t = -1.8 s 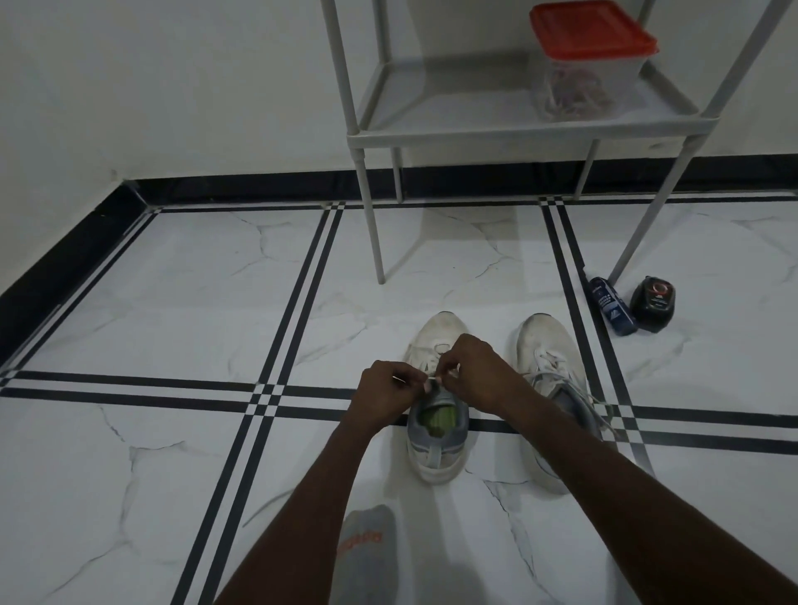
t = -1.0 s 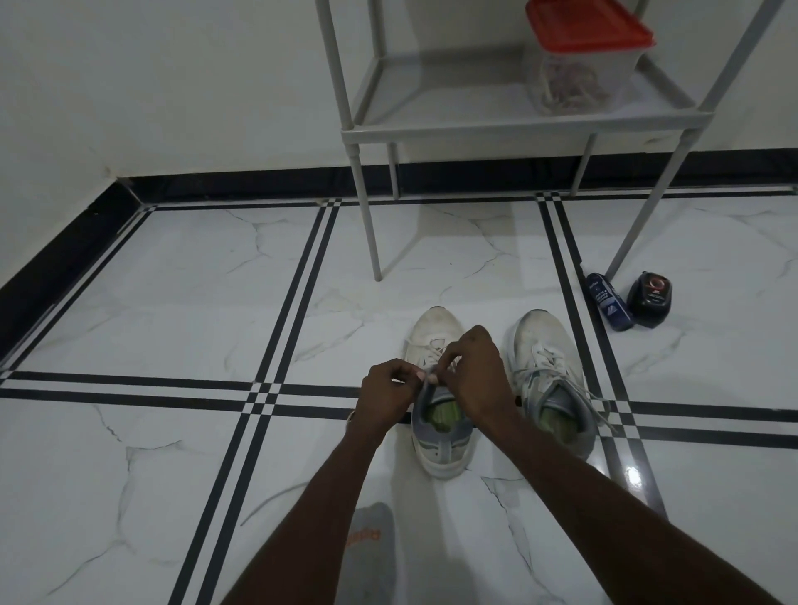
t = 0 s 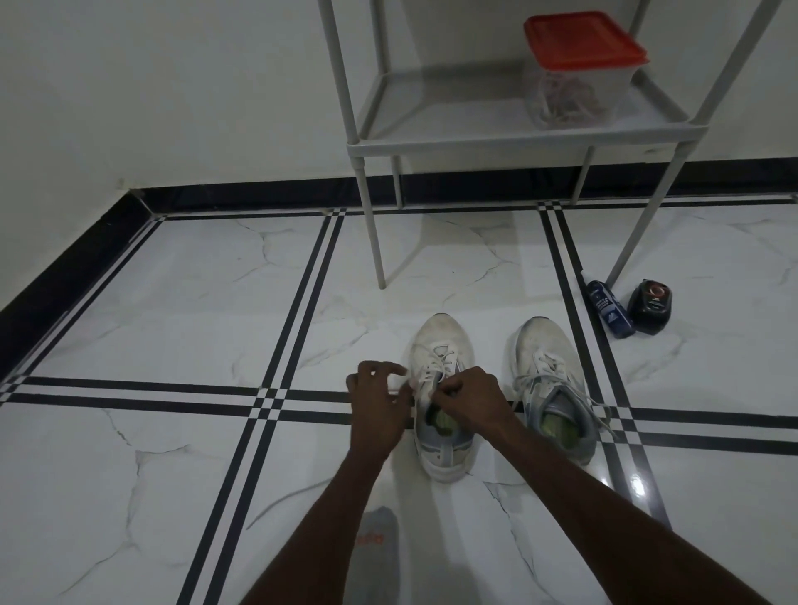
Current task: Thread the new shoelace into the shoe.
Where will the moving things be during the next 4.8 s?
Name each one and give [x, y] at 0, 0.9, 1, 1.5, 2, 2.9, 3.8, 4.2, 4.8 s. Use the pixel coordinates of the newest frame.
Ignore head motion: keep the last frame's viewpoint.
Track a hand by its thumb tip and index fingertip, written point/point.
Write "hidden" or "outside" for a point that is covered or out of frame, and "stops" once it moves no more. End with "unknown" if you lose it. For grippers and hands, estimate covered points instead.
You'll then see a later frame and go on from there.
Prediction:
left hand: [409, 381]/[403, 375] [416, 384]/[413, 394] [382, 395]/[380, 403] [386, 387]/[384, 385] [422, 383]/[423, 389] [423, 371]/[422, 375] [382, 319]/[379, 345] [386, 329]/[384, 358] [384, 324]/[379, 322]
right hand: [435, 393]/[435, 401] [435, 395]/[436, 404] [439, 396]/[439, 411] [439, 394]/[438, 405] [442, 392]/[462, 383] [457, 368]/[458, 367] [418, 325]/[419, 300] [413, 328]/[408, 312] [413, 345]/[404, 356]

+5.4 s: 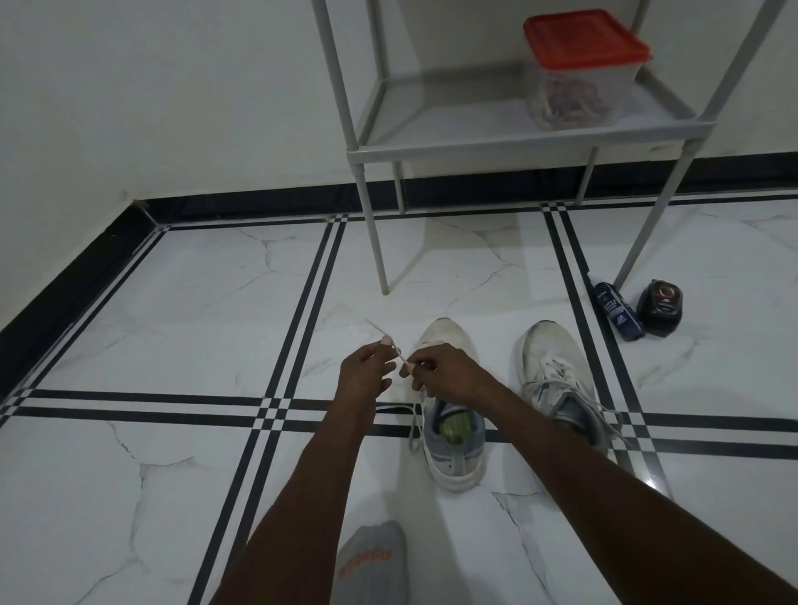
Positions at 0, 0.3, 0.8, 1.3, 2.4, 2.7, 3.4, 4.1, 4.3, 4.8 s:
white shoelace: [418, 380] [418, 381] [441, 368] [453, 371] [447, 369] [444, 374] [445, 376] [445, 374] [438, 371] [439, 370]
left hand: [390, 338]/[394, 345] [389, 330]/[396, 327] [426, 352]/[427, 356] [451, 381]/[451, 383] [444, 390]/[440, 388] [462, 390]/[451, 405] [451, 393]/[447, 404] [450, 394]/[448, 406] [430, 378]/[426, 394] [419, 373]/[418, 381]
right hand: [413, 363]/[407, 375] [414, 366]/[408, 370] [460, 399]/[464, 388] [469, 386]/[468, 393] [468, 394]/[460, 390] [473, 387]/[465, 386] [529, 355]/[529, 369] [511, 383]/[515, 371] [467, 373]/[489, 400] [456, 377]/[460, 381]

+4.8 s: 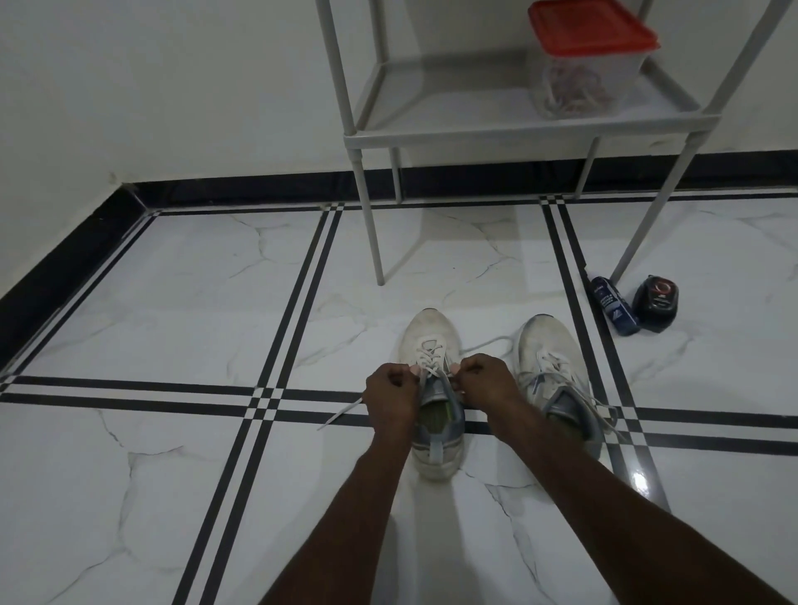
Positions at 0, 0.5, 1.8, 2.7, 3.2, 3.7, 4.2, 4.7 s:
white shoelace: [434, 362] [432, 361] [424, 343] [431, 356] [432, 360] [436, 365] [437, 361] [442, 303]
left hand: [414, 365]/[413, 373] [408, 346]/[422, 353] [412, 330]/[412, 321] [379, 354]/[391, 369] [425, 366]/[419, 391] [394, 386]/[394, 385] [388, 324]/[402, 331] [425, 213]/[440, 225]
right hand: [451, 370]/[455, 374] [456, 336]/[453, 339] [436, 340]/[438, 340] [461, 343]/[473, 348] [446, 368]/[449, 374] [472, 382]/[473, 392] [468, 318]/[460, 327] [466, 202]/[445, 218]

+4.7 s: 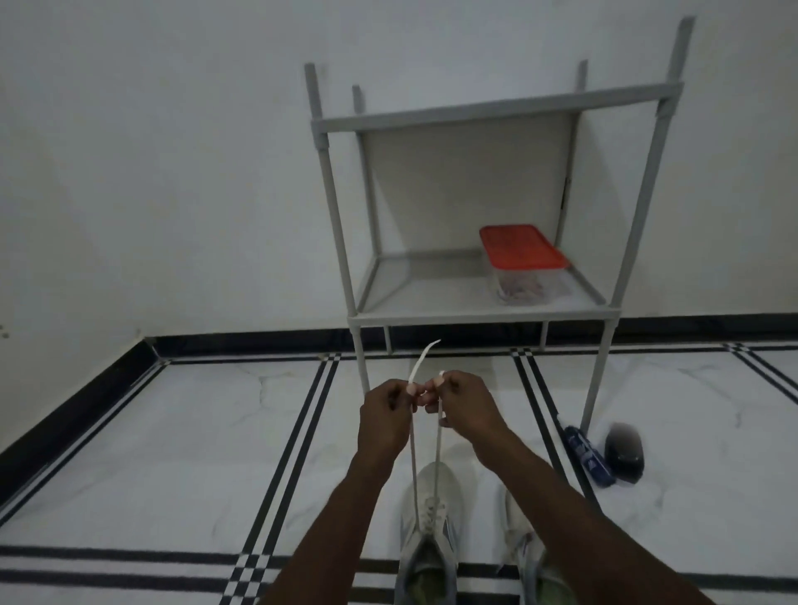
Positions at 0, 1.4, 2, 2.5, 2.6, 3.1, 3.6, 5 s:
white sneaker: [429, 546] [429, 546] [429, 546] [429, 546] [429, 546] [429, 546] [426, 563] [434, 564]
white shoelace: [426, 464] [417, 431] [418, 436] [417, 439] [416, 453] [433, 521] [427, 524] [425, 523]
left hand: [410, 385]/[422, 394] [409, 312]/[413, 307] [406, 310]/[409, 304] [402, 330]/[405, 326] [398, 353]/[401, 353] [391, 479]/[388, 473] [410, 539]/[413, 543] [408, 533]/[413, 529]
right hand: [441, 379]/[426, 391] [414, 315]/[407, 320] [411, 314]/[405, 320] [418, 329]/[412, 335] [425, 351]/[422, 353] [469, 479]/[465, 486] [449, 548]/[448, 553] [435, 530]/[430, 535]

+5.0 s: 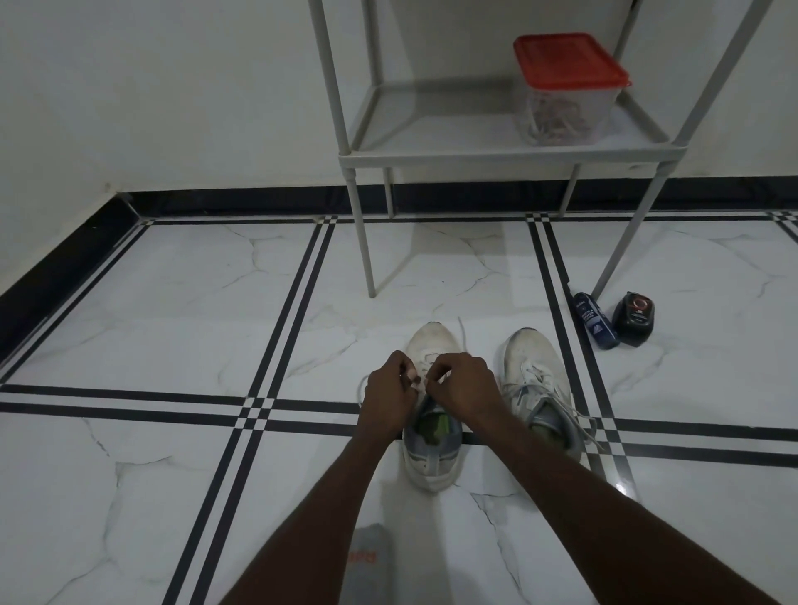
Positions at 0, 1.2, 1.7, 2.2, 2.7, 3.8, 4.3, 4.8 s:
white shoelace: [424, 374] [420, 376] [421, 377] [426, 374] [427, 374] [421, 359] [419, 304] [410, 277]
left hand: [407, 383]/[412, 379] [415, 376]/[411, 384] [410, 377]/[405, 386] [414, 364]/[396, 400] [421, 374]/[421, 397] [391, 314]/[408, 317] [396, 206]/[415, 217] [380, 148]/[403, 159]
right hand: [434, 381]/[428, 385] [435, 386]/[428, 388] [432, 389]/[432, 388] [435, 378]/[449, 413] [433, 392]/[441, 410] [448, 308]/[439, 309] [439, 212]/[420, 220] [417, 152]/[393, 163]

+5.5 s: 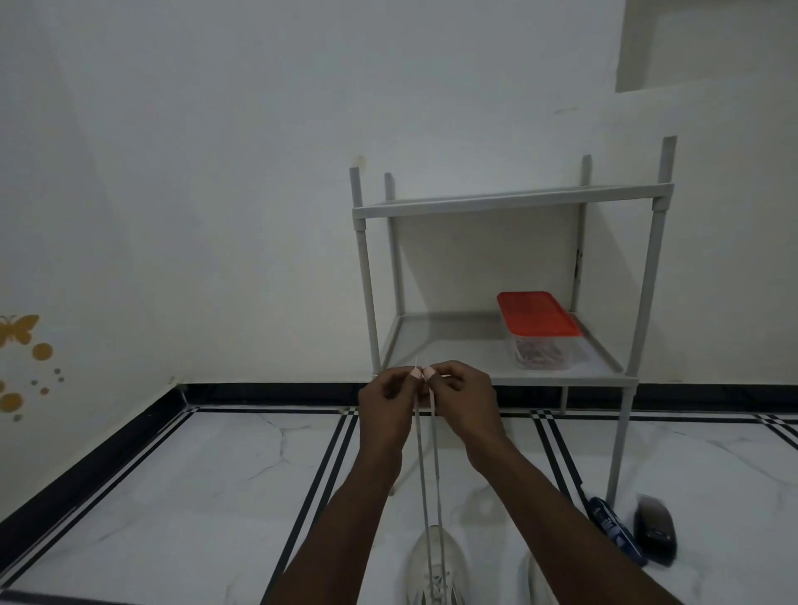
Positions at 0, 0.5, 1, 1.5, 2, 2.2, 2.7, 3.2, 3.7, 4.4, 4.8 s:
white shoelace: [430, 486] [430, 488] [432, 487] [440, 581] [436, 590] [437, 592] [438, 593] [436, 569] [435, 574] [436, 588] [433, 583]
left hand: [417, 373]/[423, 371] [420, 369]/[419, 365] [422, 374]/[421, 369] [395, 523]/[388, 517] outside [418, 604]/outside [417, 555]/[429, 582] [418, 563]/[435, 552] [437, 559]/[429, 552] [429, 582]/[422, 563] [430, 582]/[439, 566]
right hand: [430, 370]/[424, 372] [429, 368]/[426, 366] [431, 370]/[428, 369] [469, 529]/[479, 519] outside outside [458, 533]/[447, 557] [448, 569]/[441, 548] [437, 572]/[434, 570] [443, 596]/[443, 586] [440, 578]/[447, 575]

